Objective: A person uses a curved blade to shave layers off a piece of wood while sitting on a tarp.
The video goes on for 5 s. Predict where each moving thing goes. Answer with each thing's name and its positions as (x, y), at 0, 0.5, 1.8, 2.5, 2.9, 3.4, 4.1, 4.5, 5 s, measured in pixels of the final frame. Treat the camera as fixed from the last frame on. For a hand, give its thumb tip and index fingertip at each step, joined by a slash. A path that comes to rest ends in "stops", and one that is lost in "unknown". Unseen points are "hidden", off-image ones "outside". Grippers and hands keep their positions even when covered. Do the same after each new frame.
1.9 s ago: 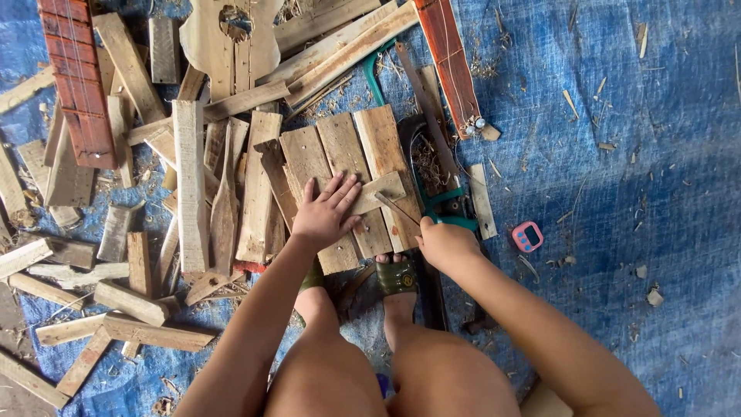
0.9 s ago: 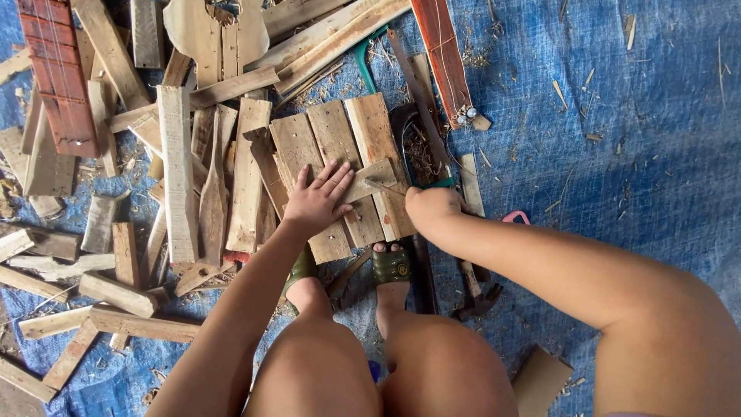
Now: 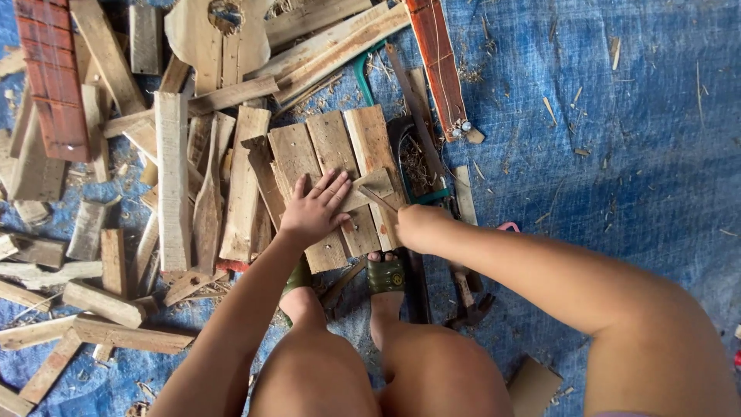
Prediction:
short flat wooden slat: (357, 193) (357, 194) (332, 213) (333, 216) (332, 220) (333, 216) (330, 208) (331, 215) (342, 217)
curved blade with wooden handle: (388, 206) (390, 201) (395, 219) (393, 225) (387, 228) (375, 228) (379, 220) (398, 220) (398, 229)
left hand: (348, 219)/(351, 182) (350, 218)/(353, 181) (299, 212)/(278, 223) (302, 223)/(280, 237) (304, 228)/(284, 244) (308, 226)/(283, 241) (305, 220)/(282, 232) (302, 212)/(266, 203) (332, 225)/(339, 195)
right hand: (400, 226)/(414, 234) (415, 215)/(416, 212) (419, 229)/(423, 219) (407, 238)/(419, 230) (411, 239)/(415, 240) (369, 254)/(391, 246) (385, 246)/(401, 248) (416, 233)/(424, 218) (417, 242)/(429, 234)

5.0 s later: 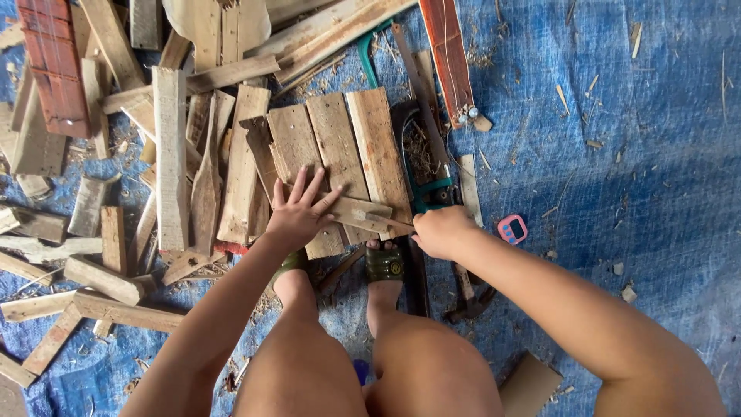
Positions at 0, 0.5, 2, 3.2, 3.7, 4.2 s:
short flat wooden slat: (344, 210) (344, 209) (347, 207) (340, 190) stops
curved blade with wooden handle: (401, 225) (400, 224) (392, 228) (397, 215) (400, 210) (405, 208)
left hand: (332, 218)/(342, 187) (335, 218)/(342, 187) (338, 215)/(345, 185) (333, 200)/(328, 169) (334, 201)/(332, 171) (336, 203)/(337, 173)
right hand: (420, 239)/(432, 231) (417, 230)/(431, 231) (413, 242)/(423, 240) (405, 234)/(420, 233) (422, 220)/(432, 217) (425, 220)/(438, 209)

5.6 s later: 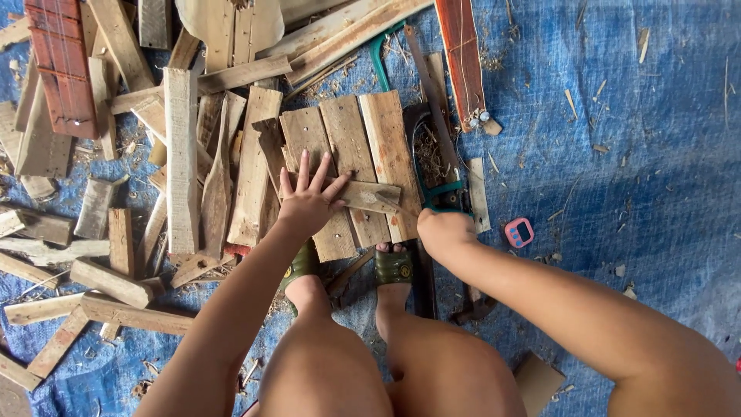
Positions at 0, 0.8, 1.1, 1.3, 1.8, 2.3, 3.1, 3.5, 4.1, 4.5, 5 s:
curved blade with wooden handle: (406, 212) (399, 220) (402, 213) (403, 210) (394, 218) (400, 207) (400, 208) (401, 218) (396, 205) (384, 223) (394, 210)
right hand: (435, 219)/(438, 227) (390, 233)/(413, 253) (431, 225)/(434, 227) (432, 224)/(432, 226) (392, 234)/(406, 239) (431, 219)/(433, 219) (430, 224)/(428, 221) (413, 234)/(427, 238) (420, 210)/(428, 212) (380, 243)/(398, 251) (394, 229)/(403, 231)

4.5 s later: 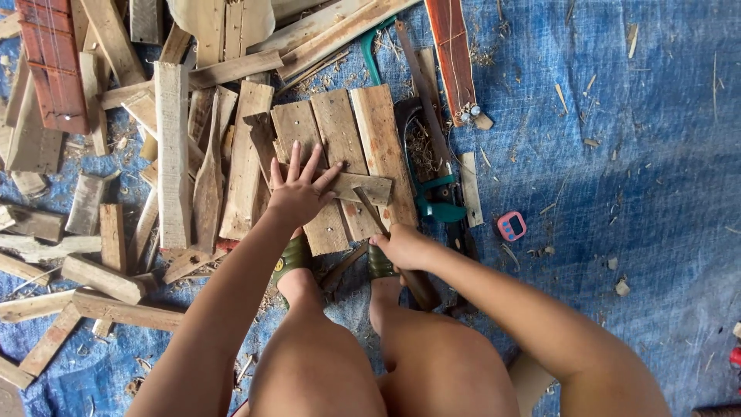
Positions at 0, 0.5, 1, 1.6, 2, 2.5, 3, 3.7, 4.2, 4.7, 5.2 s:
short flat wooden slat: (344, 186) (347, 187) (346, 199) (357, 193) (358, 197) (362, 203) (361, 197) (359, 195) stops
curved blade with wooden handle: (376, 220) (386, 207) (375, 203) (384, 204) (379, 204) (381, 187) (381, 199) (379, 189) (379, 190) (373, 201) (378, 203)
left hand: (333, 194)/(339, 163) (344, 201)/(338, 175) (325, 245)/(301, 239) (345, 238)/(321, 234) (390, 225)/(364, 217) (375, 230)/(362, 228) (377, 230)/(362, 229) (372, 226)/(362, 228) stops
right hand: (372, 240)/(391, 248) (386, 226)/(396, 229) (380, 243)/(388, 220) (394, 245)/(390, 215) (393, 245)/(387, 210) (386, 226)/(381, 193) (381, 244)/(385, 206) (376, 239)/(381, 194) (381, 230)/(382, 197) (377, 244)/(379, 206) (392, 246)/(386, 209)

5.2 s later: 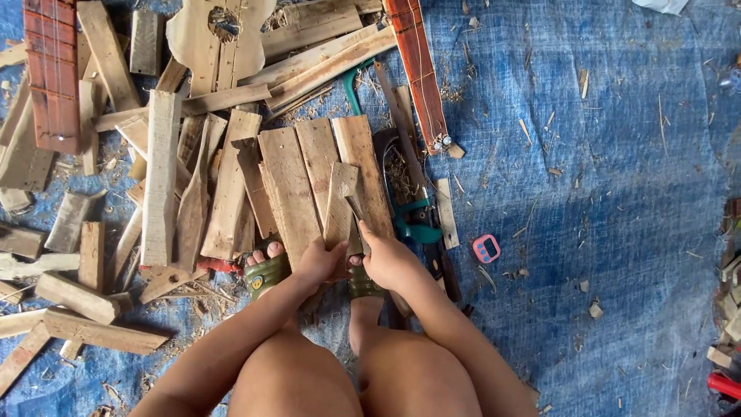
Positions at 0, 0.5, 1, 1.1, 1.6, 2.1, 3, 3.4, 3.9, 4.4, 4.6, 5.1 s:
curved blade with wooden handle: (357, 217) (351, 216) (352, 222) (355, 207) (354, 201) (356, 207) (357, 210) (353, 213) (356, 218) (347, 202) (348, 196) (345, 196)
right hand: (370, 255)/(365, 223) (362, 255)/(359, 222) (362, 259)/(358, 228) (360, 242)/(359, 210) (364, 235)/(361, 209) (361, 245)/(358, 211) (359, 251)/(358, 214) (368, 248)/(363, 220) (363, 259)/(362, 227) (360, 241)/(356, 212) (357, 254)/(354, 205) (354, 244)/(352, 203)

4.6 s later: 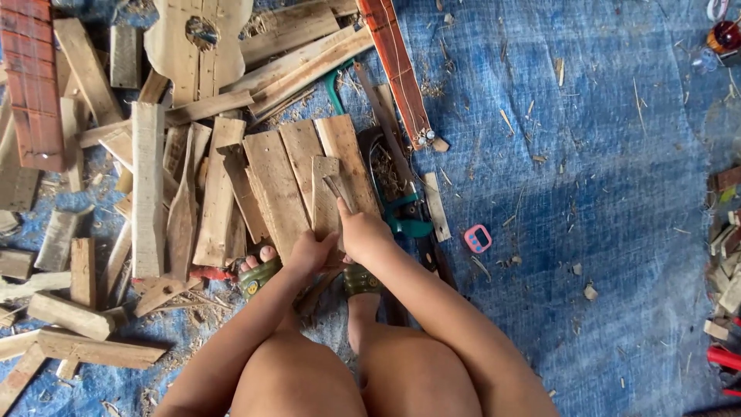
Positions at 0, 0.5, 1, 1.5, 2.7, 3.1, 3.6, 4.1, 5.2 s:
short flat wooden slat: (324, 210) (321, 209) (326, 210) (328, 215) (309, 212) (300, 207) (271, 211) (281, 202) (276, 202)
curved blade with wooden handle: (336, 195) (332, 194) (337, 196) (349, 182) (342, 191) (385, 190) (417, 211) (424, 210) (425, 242)
left hand: (346, 234)/(329, 241) (344, 236)/(326, 242) (342, 239)/(325, 243) (340, 243)/(327, 248) (321, 244)/(307, 248) (311, 238)/(296, 249) (262, 218)/(271, 247) (286, 233)/(258, 236) (272, 235)/(262, 233)
right hand: (349, 250)/(343, 203) (344, 241)/(340, 201) (351, 238)/(343, 202) (345, 215)/(352, 187) (353, 228)/(345, 198) (374, 215)/(388, 189) (407, 227)/(426, 220) (415, 226)/(441, 212) (413, 247)/(447, 236)

